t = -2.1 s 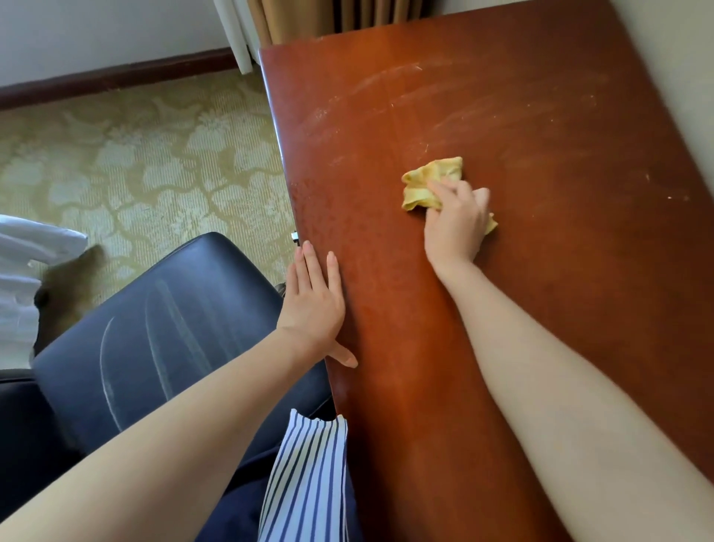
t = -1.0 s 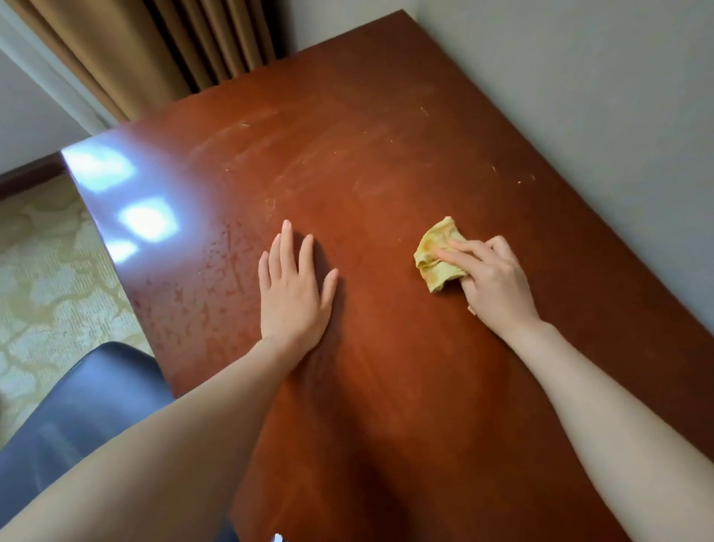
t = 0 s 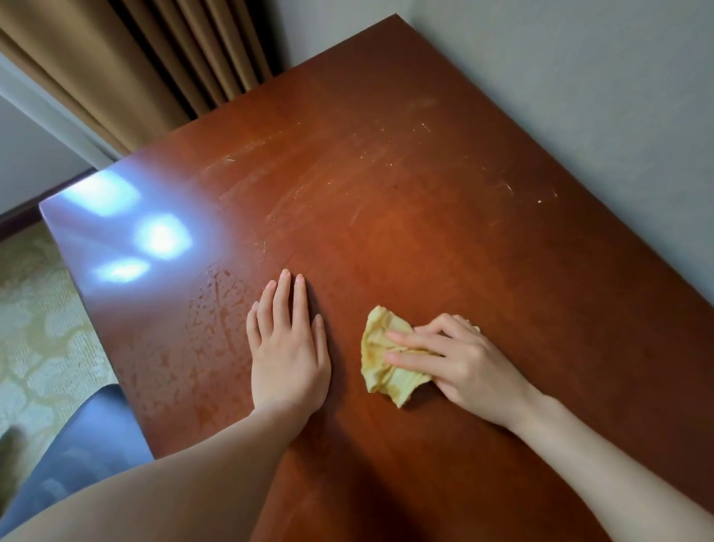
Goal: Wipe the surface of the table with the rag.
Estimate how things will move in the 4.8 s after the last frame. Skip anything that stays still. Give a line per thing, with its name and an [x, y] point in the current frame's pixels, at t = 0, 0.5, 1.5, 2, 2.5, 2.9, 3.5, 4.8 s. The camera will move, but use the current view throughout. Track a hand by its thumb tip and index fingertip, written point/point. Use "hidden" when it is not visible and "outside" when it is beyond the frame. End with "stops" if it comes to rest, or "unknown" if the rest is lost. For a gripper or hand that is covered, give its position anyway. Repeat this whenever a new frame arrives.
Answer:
yellow rag: [399, 354] [562, 203] [456, 333] [615, 227] [481, 297] [520, 396] [661, 251] [617, 291]
right hand: [426, 359]/[390, 348] [582, 225]/[565, 196] [503, 347]/[459, 324] [635, 246]/[622, 212] [460, 318]/[470, 295] [520, 411]/[516, 390] [651, 244]/[657, 239] [617, 304]/[617, 281]

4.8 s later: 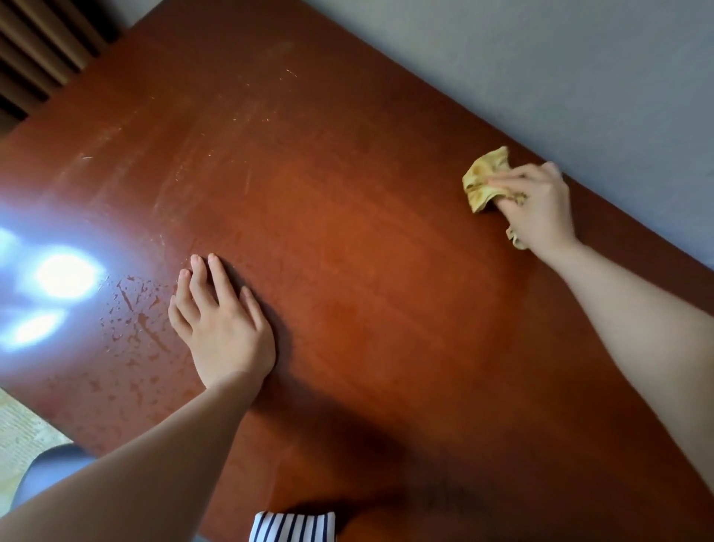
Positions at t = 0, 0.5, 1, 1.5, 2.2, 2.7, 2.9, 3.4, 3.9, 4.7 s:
yellow rag: [493, 187] [447, 246] [476, 420] [560, 300] [508, 262] [528, 410] [585, 340] [647, 242] [477, 311] outside
left hand: [239, 289]/[208, 259] [240, 285]/[206, 258] [372, 318]/[326, 254] [440, 409]/[430, 300] [435, 409]/[424, 295] [437, 409]/[428, 300] [440, 409]/[430, 299] [446, 406]/[440, 306] [387, 497]/[366, 393] outside
right hand: [495, 198]/[491, 178] [449, 270]/[444, 241] [496, 422]/[468, 421] [590, 314]/[558, 299] [510, 279]/[492, 254] [550, 413]/[525, 409] [608, 361]/[581, 339] [644, 251]/[637, 227] [468, 331]/[457, 301] outside

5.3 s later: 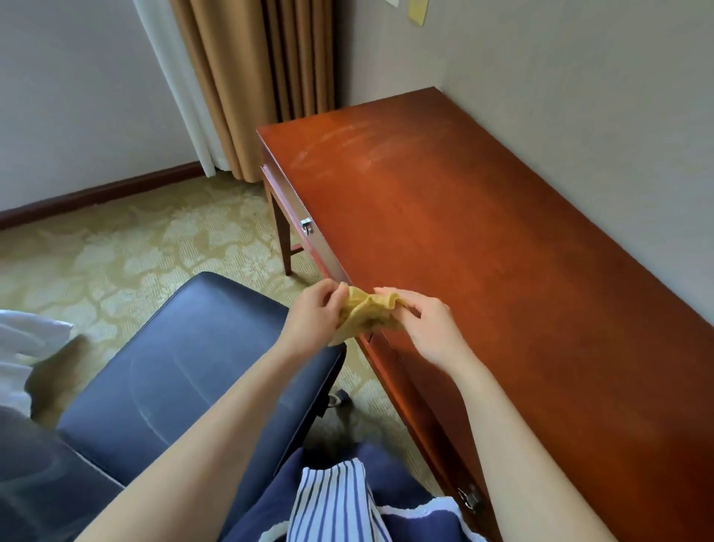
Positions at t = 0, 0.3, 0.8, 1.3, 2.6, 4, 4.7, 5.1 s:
yellow rag: [365, 312] [364, 300] [438, 292] [383, 317] [502, 301] [459, 123] [448, 145] [480, 160]
left hand: [344, 282]/[345, 306] [328, 242]/[337, 244] [410, 256]/[436, 268] [358, 289]/[367, 294] [485, 293]/[485, 287] [461, 120]/[471, 112] [443, 136]/[455, 131] [471, 155]/[473, 155]
right hand: [388, 304]/[373, 291] [409, 352]/[390, 331] [469, 289]/[428, 294] [419, 308]/[396, 301] [515, 296]/[517, 271] [473, 121]/[488, 144] [465, 139]/[459, 151] [490, 154]/[508, 152]

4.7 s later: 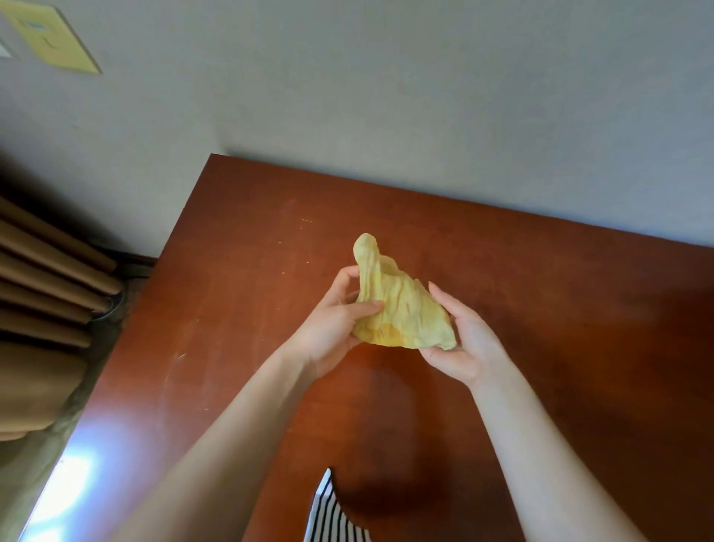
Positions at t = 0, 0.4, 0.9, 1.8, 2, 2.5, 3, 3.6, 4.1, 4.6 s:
yellow rag: [397, 304] [444, 281] [374, 301] [359, 295] [372, 294] [360, 225] [284, 276] [327, 275] [328, 197] [267, 276]
left hand: [383, 302]/[384, 272] [433, 288]/[417, 269] [358, 310]/[351, 275] [277, 303]/[271, 269] [272, 285]/[268, 255] [222, 317]/[203, 262] [168, 340]/[170, 281] [199, 269]/[196, 241] [202, 266]/[203, 246] [193, 261]/[200, 242]
right hand: [424, 288]/[405, 287] [459, 272]/[463, 239] [399, 286]/[390, 270] [333, 326]/[340, 275] [354, 294]/[360, 273] [336, 211]/[342, 203] [267, 290]/[258, 255] [324, 299]/[303, 257] [309, 206]/[309, 174] [262, 301]/[239, 265]

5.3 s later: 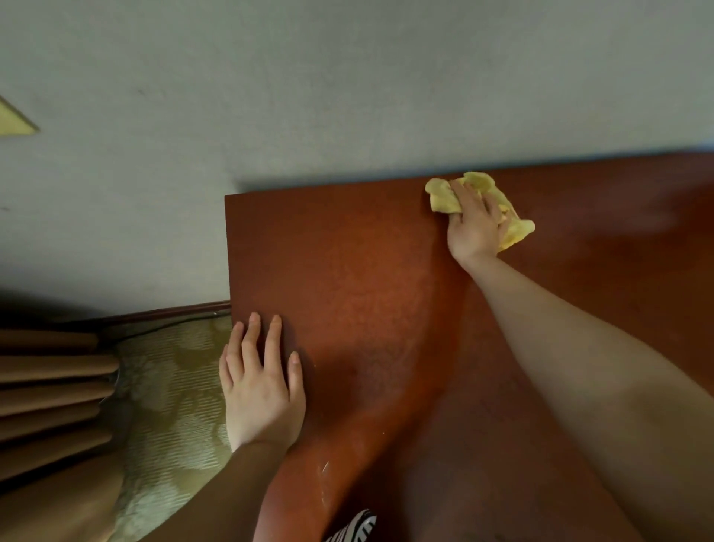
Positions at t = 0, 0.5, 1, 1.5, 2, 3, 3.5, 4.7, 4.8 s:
yellow rag: [480, 209] [331, 237] [402, 350] [470, 239] [294, 210] [358, 195] [376, 210] [479, 286] [471, 295]
left hand: [290, 351]/[271, 321] [284, 347]/[266, 317] [281, 351]/[263, 315] [289, 352]/[272, 319] [287, 352]/[271, 321] [281, 350]/[268, 319] [284, 350]/[271, 319] [301, 516]/[268, 378] [303, 522]/[269, 386]
right hand: [456, 211]/[455, 180] [319, 266]/[292, 232] [398, 380]/[370, 345] [444, 241]/[443, 211] [270, 231]/[252, 204] [343, 209]/[330, 176] [339, 218]/[339, 191] [455, 296]/[454, 264] [448, 314]/[443, 282]

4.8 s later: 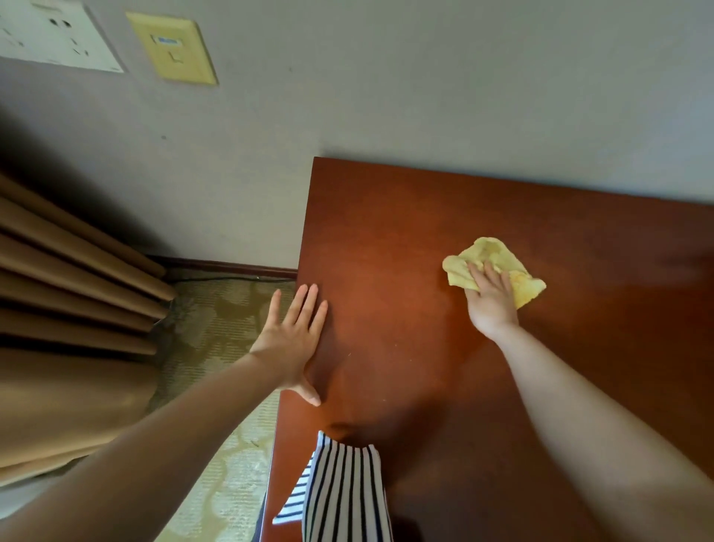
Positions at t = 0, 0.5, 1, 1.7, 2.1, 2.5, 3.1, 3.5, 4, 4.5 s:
yellow rag: [492, 273] [439, 370] [386, 464] [407, 449] [404, 434] [398, 360] [346, 505] [525, 485] [417, 398] [391, 530]
left hand: [324, 400]/[322, 295] [312, 455]/[314, 341] [320, 468]/[315, 368] [335, 454]/[302, 381] [332, 463]/[309, 383] [270, 489]/[269, 394] outside/[296, 426] outside/[302, 425] outside/[304, 424] outside/[301, 424]
right hand: [469, 283]/[470, 260] [419, 402]/[411, 368] [388, 476]/[380, 428] [449, 412]/[448, 380] [386, 470]/[378, 427] [371, 360]/[376, 331] [318, 537]/[327, 506] [516, 501]/[532, 482] [411, 418]/[420, 396] outside/[389, 528]

